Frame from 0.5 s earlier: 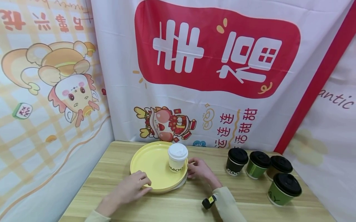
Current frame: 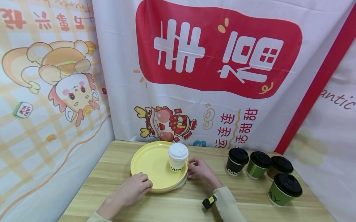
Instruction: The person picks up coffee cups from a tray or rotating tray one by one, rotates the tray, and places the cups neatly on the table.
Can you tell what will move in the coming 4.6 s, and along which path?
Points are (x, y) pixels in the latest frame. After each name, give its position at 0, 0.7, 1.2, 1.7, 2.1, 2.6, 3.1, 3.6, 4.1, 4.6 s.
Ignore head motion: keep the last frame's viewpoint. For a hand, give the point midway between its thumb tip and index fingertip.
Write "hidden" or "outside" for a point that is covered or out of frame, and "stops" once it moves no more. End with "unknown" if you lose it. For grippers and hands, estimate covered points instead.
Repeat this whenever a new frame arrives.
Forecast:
left hand: (149, 187) (140, 185) (144, 183) (151, 188) (149, 188) (143, 186) (138, 168) (134, 152) stops

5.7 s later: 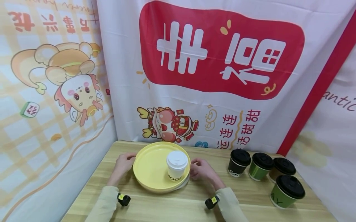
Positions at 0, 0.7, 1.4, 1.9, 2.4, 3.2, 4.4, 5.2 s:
white lidded coffee cup: (177, 165) (177, 165) (175, 167) (175, 167) (174, 167) (197, 166) (242, 181) (253, 183)
right hand: (187, 164) (183, 152) (168, 159) (167, 161) (169, 158) (195, 156) (239, 169) (247, 171)

